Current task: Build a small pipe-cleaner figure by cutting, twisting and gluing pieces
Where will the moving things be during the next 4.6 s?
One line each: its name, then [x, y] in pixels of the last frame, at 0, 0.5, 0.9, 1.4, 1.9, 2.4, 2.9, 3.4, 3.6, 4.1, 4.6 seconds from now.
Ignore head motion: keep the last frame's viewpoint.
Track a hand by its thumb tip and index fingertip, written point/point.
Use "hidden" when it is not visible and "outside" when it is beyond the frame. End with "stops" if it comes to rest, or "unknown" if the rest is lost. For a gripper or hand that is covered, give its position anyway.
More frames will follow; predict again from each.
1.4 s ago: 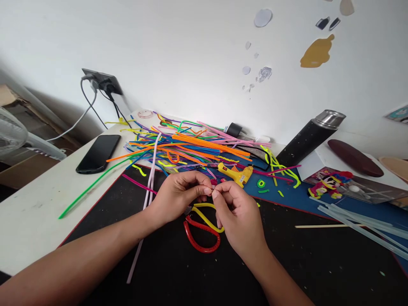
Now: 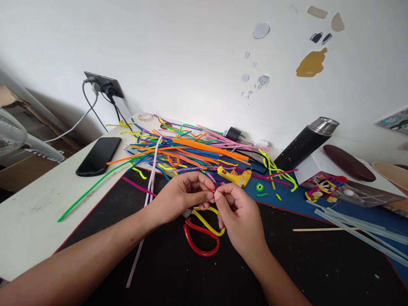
left hand: [219, 197]/[212, 190] [216, 194]/[212, 186] [217, 198]/[212, 189] [215, 190]/[211, 182] [212, 188]/[210, 181] [212, 187]/[210, 181] [214, 189]/[211, 189] [215, 191]/[209, 191] [218, 195]/[210, 193] [220, 199]/[211, 195] [220, 194]/[212, 198]

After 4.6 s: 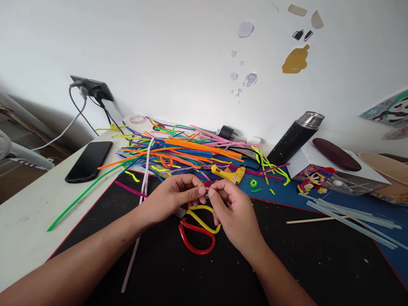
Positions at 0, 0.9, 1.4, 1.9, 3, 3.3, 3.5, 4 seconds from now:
tiny green pipe-cleaner piece: [207, 191] [206, 191] [204, 193] [204, 192] [201, 197] [200, 194] stops
left hand: [211, 191]/[205, 197] [208, 189]/[201, 193] [207, 192]/[202, 194] [209, 192]/[202, 194] [203, 199]/[200, 199] [203, 195]/[197, 196] [205, 194]/[198, 196] [205, 191]/[200, 193]
right hand: [207, 190]/[210, 197] [204, 193]/[204, 199] [204, 193]/[204, 198] [203, 192]/[205, 199] [199, 195]/[203, 204] [201, 192]/[204, 201] stops

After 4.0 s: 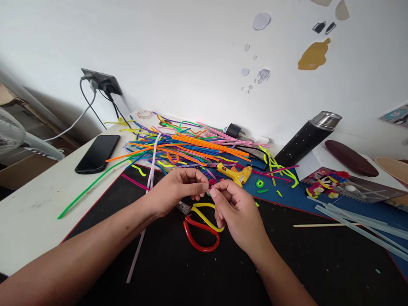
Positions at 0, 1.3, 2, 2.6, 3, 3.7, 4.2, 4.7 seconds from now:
right hand: [210, 188]/[212, 197] [207, 195]/[206, 203] [208, 196]/[205, 201] [213, 193]/[210, 201] stops

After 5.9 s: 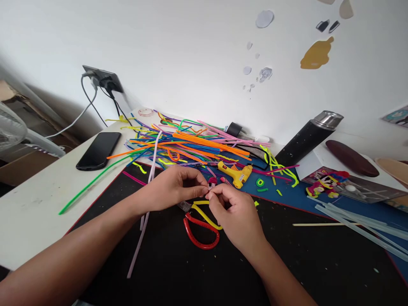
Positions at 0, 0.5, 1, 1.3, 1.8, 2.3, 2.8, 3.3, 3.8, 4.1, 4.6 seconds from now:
tiny green pipe-cleaner piece: [208, 190] [206, 195] [207, 188] [208, 189] [207, 190] [208, 188] [209, 189] [206, 192] [197, 165] [197, 164] [192, 161]
left hand: [211, 190]/[207, 194] [206, 198]/[201, 200] [211, 187]/[203, 188] [213, 189]/[207, 191] [212, 191]/[204, 193] [215, 187]/[205, 191] [214, 187]/[207, 191] [207, 190]/[203, 193] [200, 165]/[191, 169] [201, 165]/[191, 169] [195, 156]/[189, 162]
right hand: [211, 196]/[209, 204] [208, 199]/[206, 208] [209, 190]/[206, 197] [209, 191]/[207, 200] [208, 192]/[206, 201] [209, 192]/[205, 200] [210, 192]/[207, 200] [207, 194]/[205, 202] [197, 227]/[197, 214] [202, 225]/[197, 216] [194, 233]/[189, 224]

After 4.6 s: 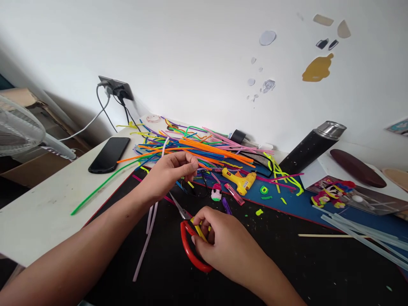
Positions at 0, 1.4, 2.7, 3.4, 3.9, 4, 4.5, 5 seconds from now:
red and yellow handled scissors: [190, 223] [215, 199] [214, 204] [214, 206] [215, 207] [215, 207] [216, 207] [221, 205]
tiny green pipe-cleaner piece: [199, 167] [202, 167] [199, 163] [206, 171] [206, 172] [206, 173] [206, 174] [204, 170]
left hand: [201, 163]/[195, 168] [204, 164]/[201, 170] [200, 160]/[195, 169] [208, 171]/[200, 178] [208, 175]/[201, 178] [209, 175]/[200, 178] [208, 177]/[201, 179] [208, 170]/[199, 175]
right hand: [198, 239]/[194, 229] [217, 201]/[216, 207] [214, 199]/[202, 201] [204, 205]/[200, 205] [200, 206]/[200, 205] [200, 206]/[200, 206] [198, 205]/[202, 209] [208, 196]/[209, 208]

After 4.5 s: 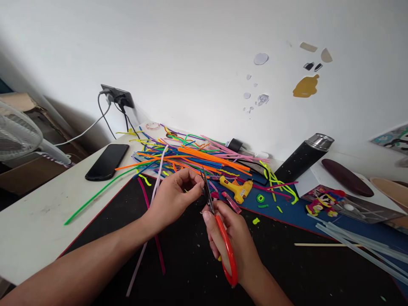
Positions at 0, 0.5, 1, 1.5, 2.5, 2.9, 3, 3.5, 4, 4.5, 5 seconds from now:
red and yellow handled scissors: [214, 216] [219, 214] [228, 206] [229, 208] [230, 208] [230, 208] [230, 209] [230, 206] [219, 209] [217, 215] [216, 218]
tiny green pipe-cleaner piece: [205, 183] [203, 180] [212, 196] [216, 207] [216, 206] [217, 206] [217, 206] [209, 191] [199, 174] [203, 178] [203, 182]
left hand: [206, 186]/[200, 187] [206, 179]/[198, 184] [216, 191]/[208, 197] [223, 205]/[214, 208] [223, 207]/[216, 208] [221, 211]/[216, 207] [222, 210]/[216, 207] [216, 190]/[206, 192] [202, 170]/[193, 180] [207, 180]/[196, 186] [211, 185]/[199, 187]
right hand: [197, 215]/[201, 218] [206, 205]/[207, 217] [217, 199]/[216, 202] [217, 200]/[216, 202] [217, 200]/[217, 204] [216, 201]/[218, 205] [216, 201]/[217, 205] [241, 206]/[212, 201] [219, 205]/[206, 206] [207, 210]/[204, 218] [201, 213]/[202, 219]

